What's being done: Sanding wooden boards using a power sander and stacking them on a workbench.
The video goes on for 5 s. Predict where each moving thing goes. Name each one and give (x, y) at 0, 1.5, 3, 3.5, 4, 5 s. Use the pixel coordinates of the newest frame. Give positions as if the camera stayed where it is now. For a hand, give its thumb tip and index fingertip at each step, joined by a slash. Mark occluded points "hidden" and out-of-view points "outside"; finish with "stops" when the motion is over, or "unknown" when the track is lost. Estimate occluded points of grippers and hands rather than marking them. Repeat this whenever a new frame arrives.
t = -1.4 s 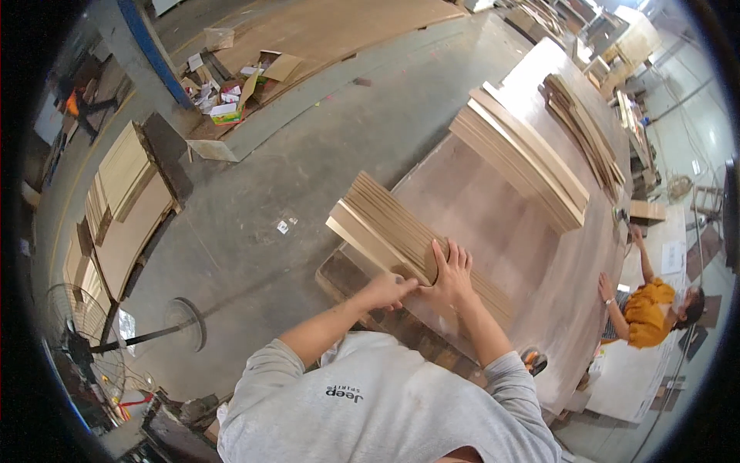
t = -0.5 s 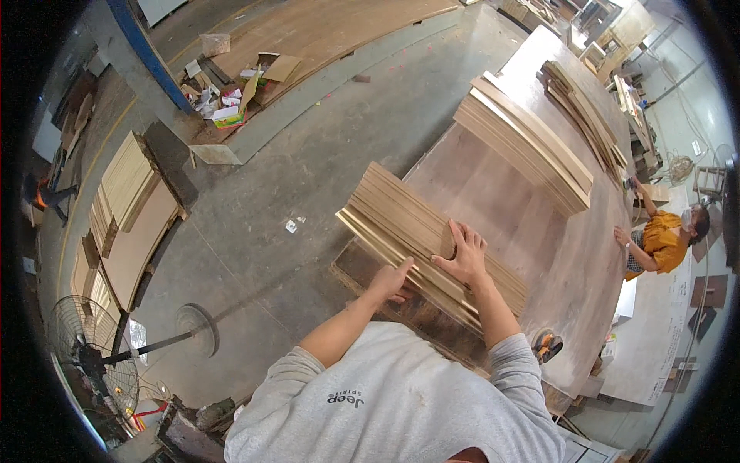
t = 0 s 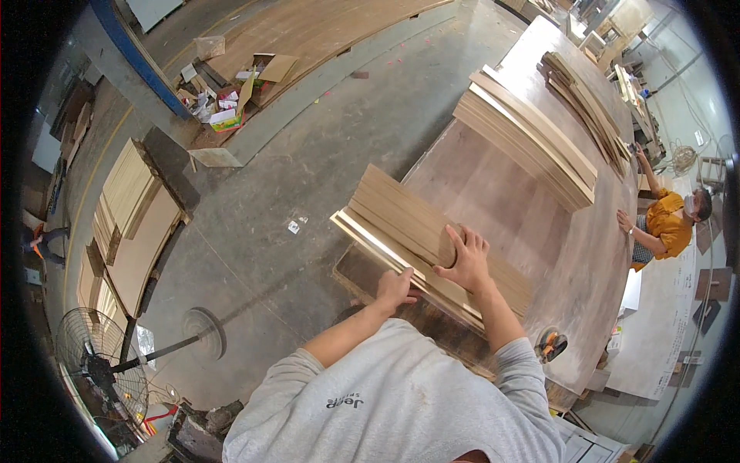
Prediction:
pair of pale wooden strips: (409, 273) (405, 289) stops
left hand: (412, 265)/(414, 276) (383, 254)/(388, 233) (380, 246)/(382, 239) (378, 243)/(388, 234) (384, 245)/(383, 239) (379, 257)/(386, 248)

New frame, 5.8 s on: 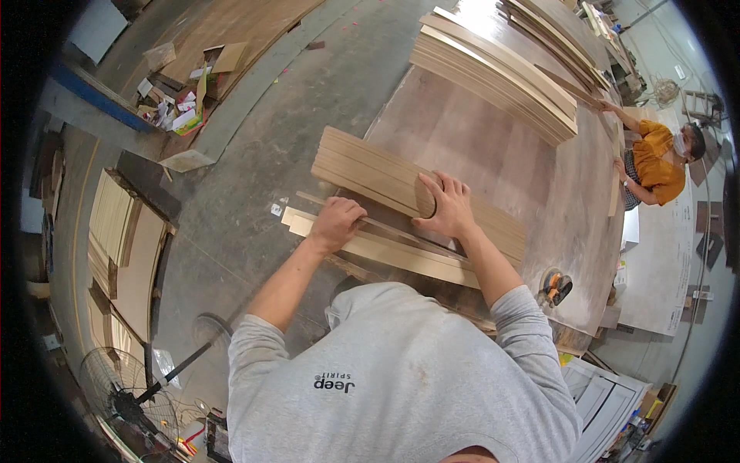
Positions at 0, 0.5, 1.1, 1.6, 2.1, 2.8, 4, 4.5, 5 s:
thin pale wooden strip: (388, 230) (388, 221) (386, 211) (388, 209) (394, 214) (394, 220) (396, 222) hidden hidden
left hand: (361, 224)/(364, 214) (361, 212)/(363, 201) (372, 212)/(371, 204) (369, 210)/(371, 203) (334, 191)/(297, 166) (317, 195)/(292, 165) (310, 173)/(316, 177) (314, 169)/(312, 167) (327, 185)/(311, 170)

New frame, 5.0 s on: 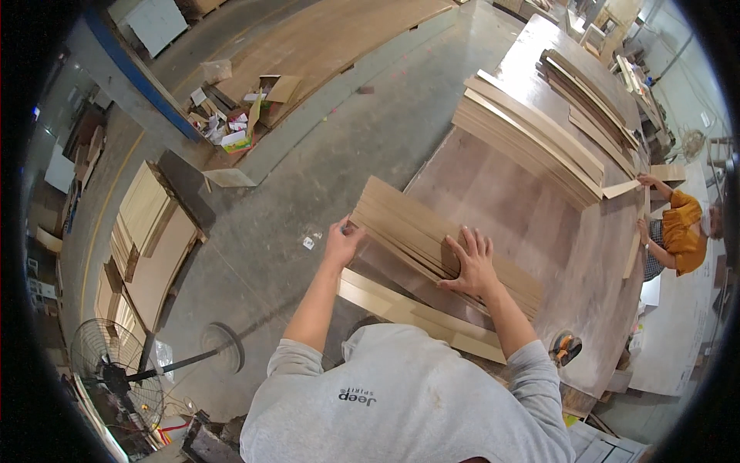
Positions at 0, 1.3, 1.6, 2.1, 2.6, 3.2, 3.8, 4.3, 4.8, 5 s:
pair of pale wooden strips: (416, 315) (389, 316) (395, 316) (394, 306) (409, 274) hidden hidden hidden hidden hidden
left hand: (363, 228)/(350, 211) (391, 300)/(396, 292) (394, 295)/(398, 287) (391, 284)/(392, 283) (403, 267)/(409, 253) (399, 241)/(382, 202) (375, 224)/(352, 205) (371, 232)/(355, 221) (373, 239)/(354, 222) (369, 219)/(343, 194)

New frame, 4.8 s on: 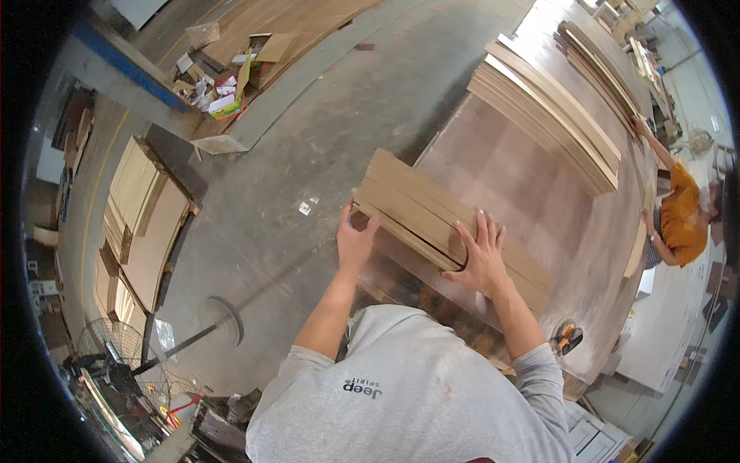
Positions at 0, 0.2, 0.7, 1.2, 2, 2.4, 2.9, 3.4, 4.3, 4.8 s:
bundle of thin wooden boards: (446, 229) (451, 233) (464, 239) (464, 256) (465, 255) (475, 261) (471, 256) stops
thin pale wooden strip: hidden hidden hidden hidden hidden hidden (457, 291) (450, 292) (441, 296) (441, 296)
left hand: (377, 216)/(355, 196) (372, 195)/(343, 167) (400, 246)/(443, 206) (411, 262)/(449, 222) (405, 258)/(442, 214) (411, 258)/(441, 216) unknown
right hand: (449, 274)/(461, 222) (448, 267)/(456, 221) (439, 260)/(445, 222) (433, 270)/(447, 232) (521, 308)/(535, 304) (516, 314)/(527, 314) (513, 321)/(521, 320) (513, 324)/(516, 323) stops

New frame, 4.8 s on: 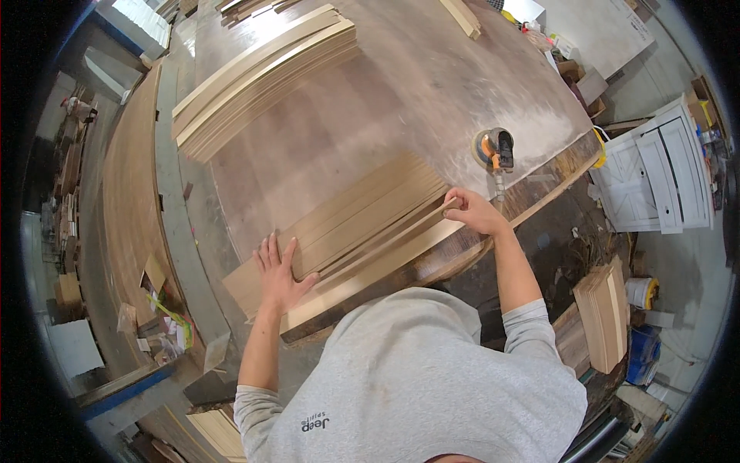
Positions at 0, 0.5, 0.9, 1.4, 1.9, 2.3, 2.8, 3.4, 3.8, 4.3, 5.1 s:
bundle of thin wooden boards: (341, 228) (341, 226) (341, 229) (342, 228) (339, 231) (338, 233) (336, 233) (330, 235) (335, 237) (322, 235) (317, 240)
right hand: (447, 215)/(447, 204) (449, 192)/(448, 191) (447, 201)/(449, 185) (442, 215)/(451, 176) (415, 260)/(411, 240) (414, 237)/(413, 230) (415, 234)/(411, 225) (382, 235)/(344, 203) (399, 240)/(358, 209) (350, 258)/(311, 220) (367, 255)/(327, 215)

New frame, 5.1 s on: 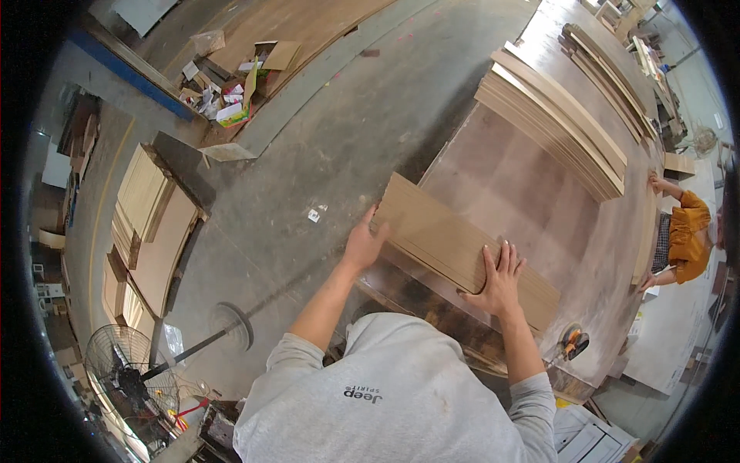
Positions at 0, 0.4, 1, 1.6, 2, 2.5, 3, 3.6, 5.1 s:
bundle of thin wooden boards: (462, 248) (465, 252) (466, 256) (473, 258) (480, 248) (486, 254) (491, 260) (494, 263) (488, 264)
left hand: (388, 225)/(373, 204) (379, 220)/(371, 203) (383, 190)/(380, 165) (426, 265)/(462, 229) (434, 256)/(468, 219) (433, 258)/(468, 220) (459, 275)/(495, 235) (461, 276)/(496, 241) (463, 283)/(499, 245)
right hand: (465, 294)/(487, 246) (464, 294)/(488, 248) (453, 285)/(476, 240) (447, 276)/(471, 236) (457, 270)/(476, 228) (503, 303)/(531, 265) (496, 301)/(524, 263) (545, 304)/(562, 300) (506, 316)/(525, 268)

